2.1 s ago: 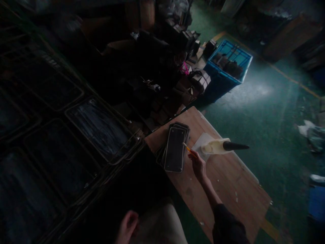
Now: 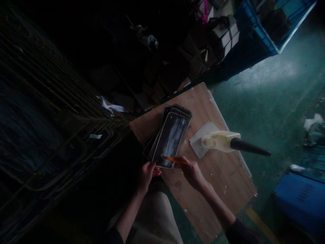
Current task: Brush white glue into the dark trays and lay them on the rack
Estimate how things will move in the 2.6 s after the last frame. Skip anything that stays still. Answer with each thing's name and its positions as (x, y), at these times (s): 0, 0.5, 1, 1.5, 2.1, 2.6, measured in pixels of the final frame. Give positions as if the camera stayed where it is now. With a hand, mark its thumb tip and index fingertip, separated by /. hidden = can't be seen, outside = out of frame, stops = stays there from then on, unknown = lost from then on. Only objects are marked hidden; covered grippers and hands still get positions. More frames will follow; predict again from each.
yellow-handled glue brush: (172, 159) (167, 138) (166, 164) (181, 128) (187, 121) (180, 158)
right hand: (179, 163)/(175, 160) (171, 150)/(168, 145) (174, 160)/(169, 161) (188, 134)/(186, 130) (191, 127)/(190, 122) (186, 166)/(184, 161)

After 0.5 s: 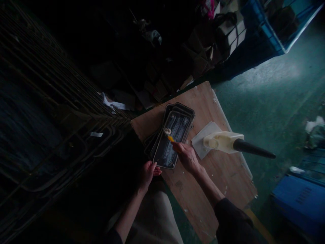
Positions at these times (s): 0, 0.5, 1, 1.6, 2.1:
yellow-handled glue brush: (170, 138) (169, 164) (185, 127) (191, 121) (182, 158)
right hand: (174, 150)/(170, 144) (176, 161)/(172, 162) (192, 134)/(189, 130) (195, 126)/(193, 122) (189, 167)/(187, 162)

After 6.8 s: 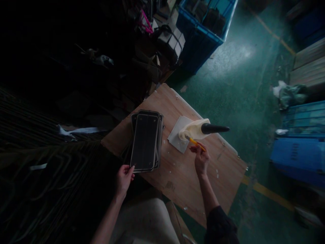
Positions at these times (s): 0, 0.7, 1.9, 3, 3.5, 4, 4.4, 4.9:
yellow-handled glue brush: (193, 142) (191, 146) (163, 141) (145, 170) (147, 122) (141, 130) (135, 138) (141, 161)
dark rectangular tray: (145, 142) (142, 141) (138, 141) (139, 141) (139, 140) (139, 140) stops
right hand: (199, 146)/(197, 143) (198, 153)/(195, 150) (168, 149)/(169, 143) (152, 177)/(148, 173) (153, 129)/(151, 125) (146, 137)/(144, 133) (139, 147)/(138, 144) (150, 164)/(147, 161)

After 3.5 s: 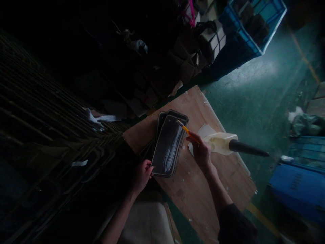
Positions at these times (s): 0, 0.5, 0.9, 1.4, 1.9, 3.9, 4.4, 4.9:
yellow-handled glue brush: (185, 129) (178, 136) (167, 143) (170, 169) (168, 172) hidden hidden (189, 149)
right hand: (191, 139)/(189, 132) (185, 146)/(182, 140) (172, 154)/(169, 149) (180, 176)/(175, 171) (178, 182)/(173, 177) unknown

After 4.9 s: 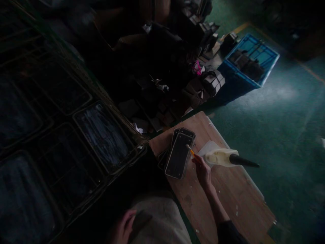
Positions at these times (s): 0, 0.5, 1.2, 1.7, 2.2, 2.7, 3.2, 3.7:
yellow-handled glue brush: (192, 151) (191, 146) (180, 169) (185, 141) (176, 171) (192, 142) (183, 168) (179, 168)
left hand: (135, 218)/(134, 215) (171, 168)/(169, 173) (170, 169)/(169, 173) (170, 168)/(168, 172) (170, 168)/(167, 172) (170, 169)/(167, 173) stops
right hand: (196, 161)/(194, 155) (193, 153)/(191, 149) (186, 172)/(182, 171) (188, 147)/(186, 143) (182, 176)/(179, 174) (195, 149)/(194, 145) (186, 177)/(183, 174) (182, 177)/(179, 173)

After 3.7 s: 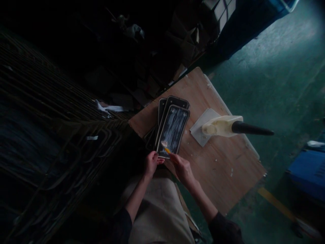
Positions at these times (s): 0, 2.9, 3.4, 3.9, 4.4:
yellow-handled glue brush: (168, 150) (218, 135) (219, 140) (219, 142) (218, 145)
left hand: (160, 152)/(159, 154) (161, 146)/(156, 146) (164, 144)/(158, 146) (165, 147)/(159, 145) (164, 148)/(158, 146)
right hand: (172, 161)/(168, 156) (218, 138)/(215, 134) (223, 145)/(220, 141) (227, 150)/(225, 148) (225, 154)/(223, 151)

